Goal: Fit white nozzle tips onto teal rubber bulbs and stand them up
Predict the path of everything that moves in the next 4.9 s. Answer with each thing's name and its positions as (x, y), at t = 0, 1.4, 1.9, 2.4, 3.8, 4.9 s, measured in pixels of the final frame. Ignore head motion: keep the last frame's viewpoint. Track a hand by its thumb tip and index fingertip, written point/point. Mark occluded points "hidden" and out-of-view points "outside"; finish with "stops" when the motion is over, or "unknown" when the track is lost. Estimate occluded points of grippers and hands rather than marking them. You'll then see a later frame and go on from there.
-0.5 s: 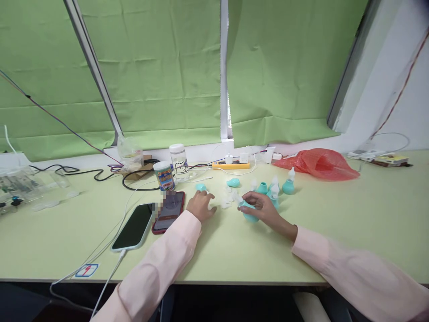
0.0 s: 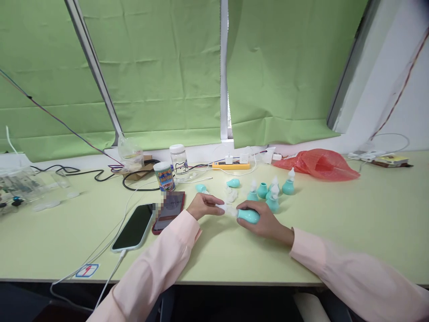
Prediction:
teal rubber bulb: (250, 216) (249, 217) (230, 191) (213, 185) stops
clear plastic nozzle base: (232, 212) (232, 217) (222, 181) (213, 177) stops
white nozzle tip: (223, 207) (226, 215) (217, 176) (213, 173) stops
left hand: (222, 214)/(223, 205) (227, 219)/(225, 215) (221, 176)/(218, 170) (215, 177)/(213, 173) (236, 199)/(235, 196) (217, 200)/(215, 197)
right hand: (240, 219)/(237, 212) (237, 222)/(235, 217) (238, 214)/(238, 196) (237, 218)/(235, 214) (237, 229)/(235, 229) (236, 220)/(234, 215)

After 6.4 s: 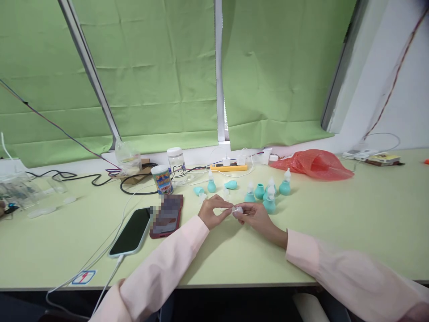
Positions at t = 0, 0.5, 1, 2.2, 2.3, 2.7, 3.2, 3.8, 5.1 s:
teal rubber bulb: (198, 191) (198, 191) (198, 191) (201, 191) (201, 192) (197, 179) (221, 204) (223, 209) (223, 213)
left hand: (233, 211)/(236, 207) (233, 211)/(236, 207) (232, 218)/(239, 206) (197, 193)/(206, 188) (197, 195)/(205, 189) (199, 187)/(199, 180) (218, 204)/(223, 196) (223, 204)/(225, 202) (227, 202)/(224, 213)
right hand: (236, 214)/(233, 212) (236, 213)/(234, 211) (237, 212)/(235, 208) (236, 212)/(234, 209) (236, 210)/(234, 208) (235, 213)/(235, 213) (234, 216)/(242, 222) (233, 218)/(239, 222) (234, 213)/(245, 226)

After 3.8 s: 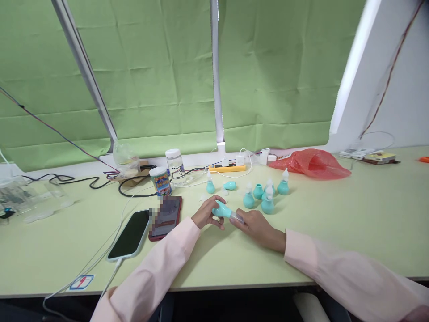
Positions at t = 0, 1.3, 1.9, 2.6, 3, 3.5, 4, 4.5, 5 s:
teal rubber bulb: (222, 210) (222, 215) (226, 209) (241, 209) (244, 223) (245, 214) (246, 218) stops
clear plastic nozzle base: (237, 217) (235, 218) (238, 208) (248, 195) (239, 206) (233, 207) (233, 212) (232, 214) (231, 218)
white nozzle tip: (202, 199) (202, 199) (202, 199) (204, 198) (205, 198) (215, 192) (227, 207) (227, 211) (227, 216)
left hand: (222, 205)/(224, 203) (226, 203)/(223, 214) (223, 199)/(225, 205) (207, 191)/(210, 190) (204, 202)/(206, 194) (216, 195)/(214, 190) (224, 206)/(227, 206) (225, 210)/(227, 212) (228, 215)/(229, 213)
right hand: (232, 219)/(238, 222) (233, 214)/(244, 226) (236, 206)/(244, 216) (244, 201)/(240, 199) (238, 210)/(238, 217) (235, 213)/(230, 208) (234, 218)/(230, 210) (235, 220)/(229, 212) (234, 222)/(230, 221)

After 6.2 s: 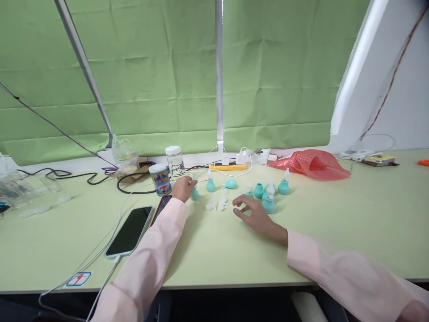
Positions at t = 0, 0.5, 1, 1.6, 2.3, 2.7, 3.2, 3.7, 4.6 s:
clear plastic nozzle base: (210, 206) (210, 206) (214, 206) (221, 215) (228, 220) (231, 221) (232, 217) (234, 217) (236, 216)
left hand: (196, 178)/(193, 185) (209, 194)/(213, 189) (217, 209)/(219, 206) (221, 206)/(221, 204) (219, 209)/(219, 207) (203, 219)/(205, 220) (229, 217)/(231, 215) (231, 215)/(235, 213) (232, 222)/(240, 214)
right hand: (237, 210)/(234, 207) (237, 212)/(233, 210) (236, 215)/(231, 210) (235, 218)/(229, 216) (232, 225)/(228, 221) (233, 224)/(230, 222) (233, 218)/(231, 223) (233, 217)/(232, 223) (234, 216)/(235, 223)

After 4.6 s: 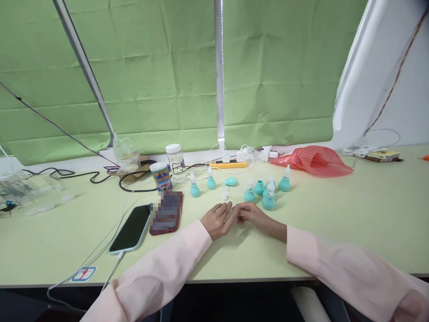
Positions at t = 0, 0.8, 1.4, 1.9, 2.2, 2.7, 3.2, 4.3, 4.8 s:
teal rubber bulb: (266, 192) (266, 192) (266, 192) (266, 192) (266, 192) (278, 170) (243, 211) (232, 218) (238, 228)
clear plastic nozzle base: (236, 213) (231, 215) (231, 212) (230, 211) (229, 210) (222, 206) (223, 205) (220, 216) (221, 213)
left hand: (231, 219)/(240, 210) (232, 217)/(236, 211) (231, 216)/(233, 210) (229, 214)/(231, 205) (232, 215)/(229, 206) (224, 210)/(224, 201) (226, 204)/(225, 204) (217, 208)/(213, 219) (222, 214)/(214, 225)
right hand: (234, 213)/(235, 220) (234, 210)/(233, 218) (240, 204)/(237, 197) (279, 178)/(273, 175) (275, 187)/(274, 185) (279, 171)/(281, 167) (237, 213)/(237, 211) (223, 228)/(228, 222) (228, 231)/(229, 232)

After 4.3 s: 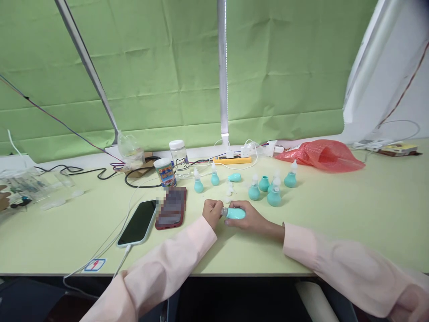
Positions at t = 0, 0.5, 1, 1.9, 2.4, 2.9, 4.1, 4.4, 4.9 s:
teal rubber bulb: (236, 214) (242, 223) (242, 219) (241, 211) (243, 211) (244, 209) (240, 214) (239, 218) (214, 186)
clear plastic nozzle base: (225, 212) (226, 209) (227, 205) (230, 203) (231, 201) (232, 200) (232, 199) (232, 201) (208, 175)
white nozzle tip: hidden hidden hidden (225, 192) (226, 193) (227, 194) (229, 194) (230, 195) (204, 170)
left hand: (221, 204)/(218, 215) (226, 209)/(219, 220) (220, 192)/(225, 209) (224, 190)/(225, 186) (223, 189)/(223, 189) (226, 190)/(229, 193) (227, 189)/(234, 192) (229, 189)/(236, 192) (210, 176)/(210, 171)
right hand: (228, 224)/(232, 217) (233, 226)/(234, 228) (230, 207)/(230, 216) (231, 208)/(235, 212) (233, 206)/(237, 213) (233, 204)/(238, 212) (232, 204)/(234, 211) (232, 203)/(233, 212) (240, 192)/(237, 193)

